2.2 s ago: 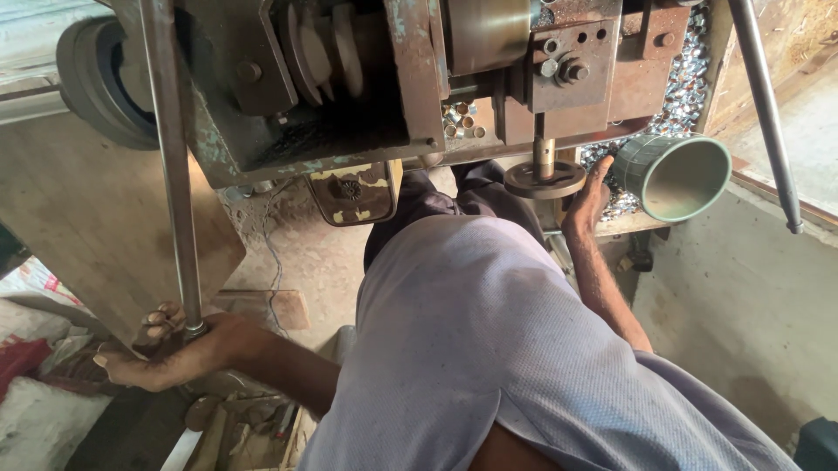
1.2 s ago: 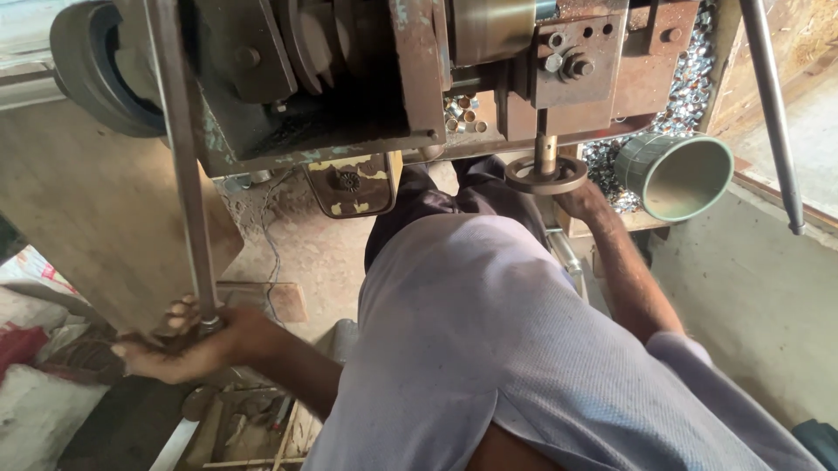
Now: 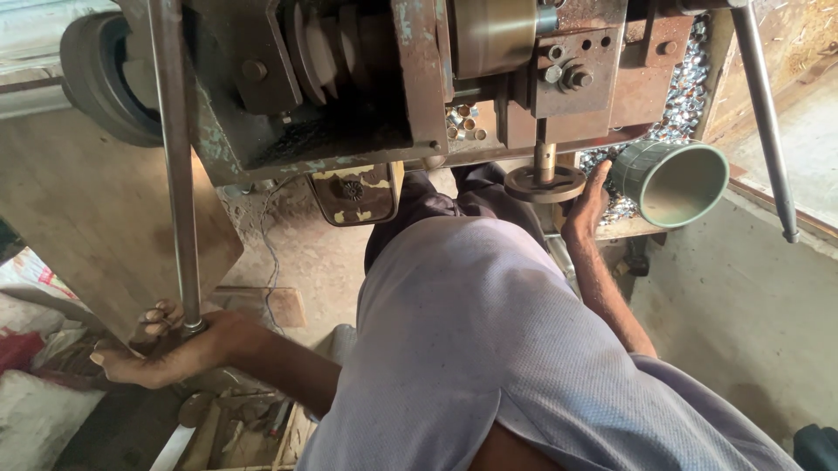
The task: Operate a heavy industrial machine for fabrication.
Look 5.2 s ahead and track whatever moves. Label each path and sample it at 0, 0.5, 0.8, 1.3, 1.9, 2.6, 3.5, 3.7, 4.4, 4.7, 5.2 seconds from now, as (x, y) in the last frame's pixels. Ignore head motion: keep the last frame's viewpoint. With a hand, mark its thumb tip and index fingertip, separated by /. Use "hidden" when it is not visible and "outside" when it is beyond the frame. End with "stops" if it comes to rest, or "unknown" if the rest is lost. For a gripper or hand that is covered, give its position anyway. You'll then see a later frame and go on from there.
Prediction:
left hand: (160, 329)/(96, 357) (159, 318)/(98, 347) (169, 297)/(99, 355) (164, 309)/(87, 361) (162, 319)/(95, 357) (165, 324)/(101, 354) (174, 313)/(101, 366) (161, 326)/(96, 364) (176, 302)/(99, 363) (175, 311)/(99, 364) (167, 317)/(101, 363)
right hand: (612, 167)/(569, 174) (519, 191)/(511, 196) (544, 213)/(536, 215) (527, 205)/(519, 193) (582, 188)/(546, 190) (574, 185)/(548, 196) (519, 192)/(516, 190) (544, 208)/(532, 200) (604, 177)/(568, 185) (609, 174)/(571, 186) (555, 196)/(549, 192)

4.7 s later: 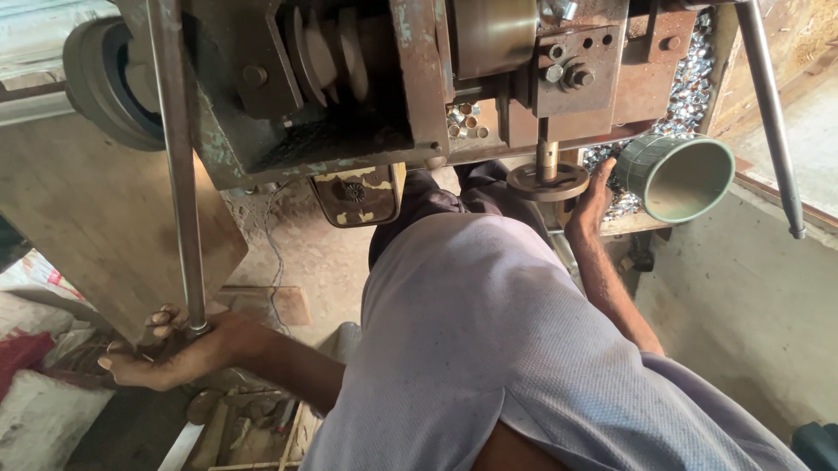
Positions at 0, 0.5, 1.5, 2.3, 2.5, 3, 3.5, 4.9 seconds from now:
left hand: (180, 307)/(105, 361) (171, 314)/(107, 360) (180, 322)/(111, 361) (176, 327)/(114, 355) (165, 350)/(117, 342) (173, 316)/(112, 352) (167, 308)/(102, 359) (171, 309)/(109, 351)
right hand: (616, 166)/(577, 178) (561, 189)/(555, 185) (527, 191)/(527, 181) (624, 163)/(580, 172) (597, 175)/(563, 191) (564, 214)/(544, 211) (518, 197)/(515, 187) (520, 186)/(516, 200)

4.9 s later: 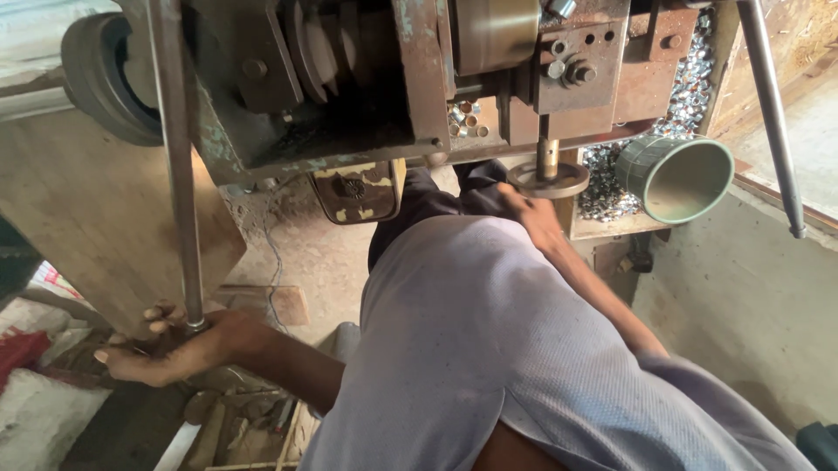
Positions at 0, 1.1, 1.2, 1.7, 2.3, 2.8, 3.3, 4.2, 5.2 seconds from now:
left hand: (163, 310)/(99, 353) (175, 296)/(100, 358) (169, 305)/(101, 360) (159, 310)/(99, 362) (169, 315)/(97, 361) (164, 316)/(100, 365) (173, 302)/(95, 362) (176, 303)/(94, 362) (180, 303)/(122, 357)
right hand: (515, 187)/(512, 200) (562, 193)/(555, 187) (539, 189)/(539, 182) (610, 167)/(565, 176) (529, 186)/(524, 201) (514, 203)/(507, 199) (534, 203)/(525, 205) (612, 162)/(567, 176) (525, 192)/(518, 179)

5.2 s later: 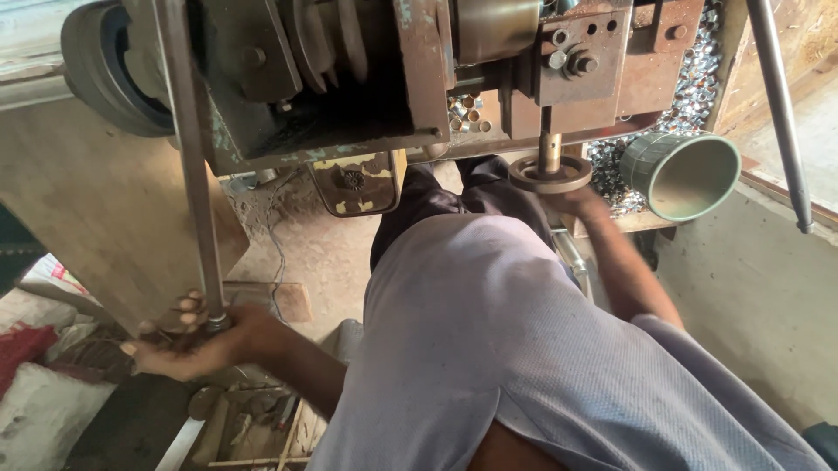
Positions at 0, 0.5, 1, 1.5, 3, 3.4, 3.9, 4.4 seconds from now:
left hand: (188, 299)/(131, 352) (182, 305)/(106, 357) (185, 296)/(110, 355) (187, 306)/(110, 356) (174, 309)/(106, 357) (180, 314)/(112, 353) (155, 344)/(120, 336) (170, 334)/(118, 352)
right hand: (530, 191)/(523, 178) (562, 193)/(550, 179) (613, 168)/(571, 182) (621, 161)/(574, 175) (564, 187)/(559, 172) (616, 167)/(573, 170) (628, 162)/(583, 178) (560, 187)/(555, 183)

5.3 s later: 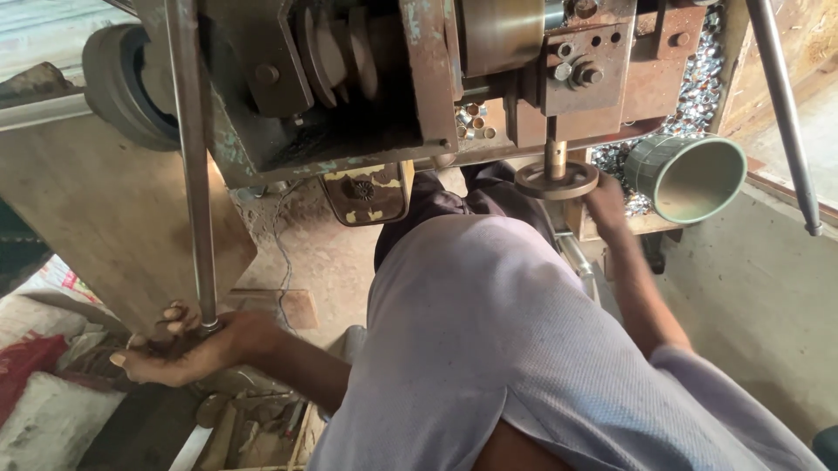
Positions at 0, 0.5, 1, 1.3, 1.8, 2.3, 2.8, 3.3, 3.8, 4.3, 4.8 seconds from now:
long steel lever: (195, 170) (199, 170) (196, 168) (194, 167) (213, 172) (204, 170) stops
left hand: (201, 318)/(120, 357) (184, 311)/(122, 355) (196, 303)/(125, 349) (155, 338)/(126, 337) (165, 341)/(150, 335) (186, 310)/(124, 355) (193, 295)/(128, 353) (186, 304)/(131, 352) (180, 317)/(127, 349) (187, 312)/(133, 350) (191, 308)/(126, 353)
right hand: (562, 189)/(553, 182) (621, 171)/(576, 177) (612, 173)/(571, 190) (533, 191)/(524, 183) (540, 195)/(532, 186) (562, 195)/(556, 183) (623, 173)/(580, 175) (621, 172)/(581, 192) (580, 189)/(572, 197) (543, 195)/(535, 186) (533, 198)/(535, 188)

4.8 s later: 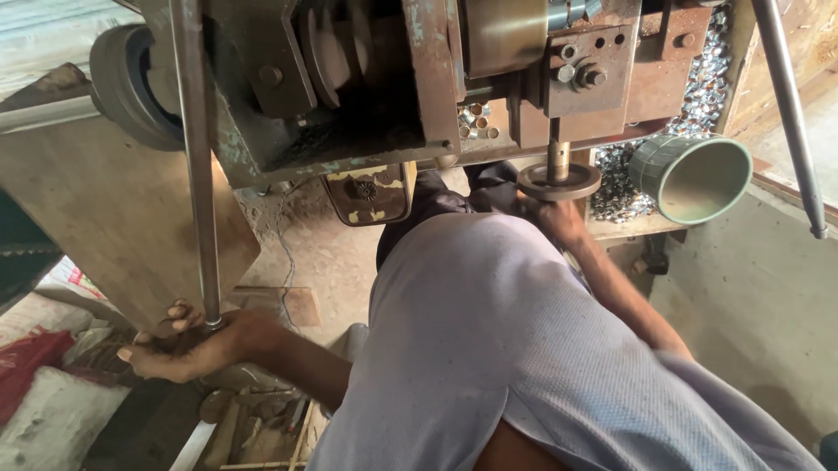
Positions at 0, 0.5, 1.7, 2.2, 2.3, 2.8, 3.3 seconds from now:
left hand: (189, 311)/(124, 356) (187, 312)/(127, 352) (197, 310)/(149, 351) (209, 307)/(130, 356) (203, 306)/(125, 356) (185, 312)/(125, 350) (194, 306)/(124, 351)
right hand: (533, 194)/(535, 184) (630, 162)/(585, 171) (548, 183)/(542, 177) (566, 187)/(553, 183) (543, 194)/(536, 188) (630, 160)/(580, 169) (573, 175)/(553, 194)

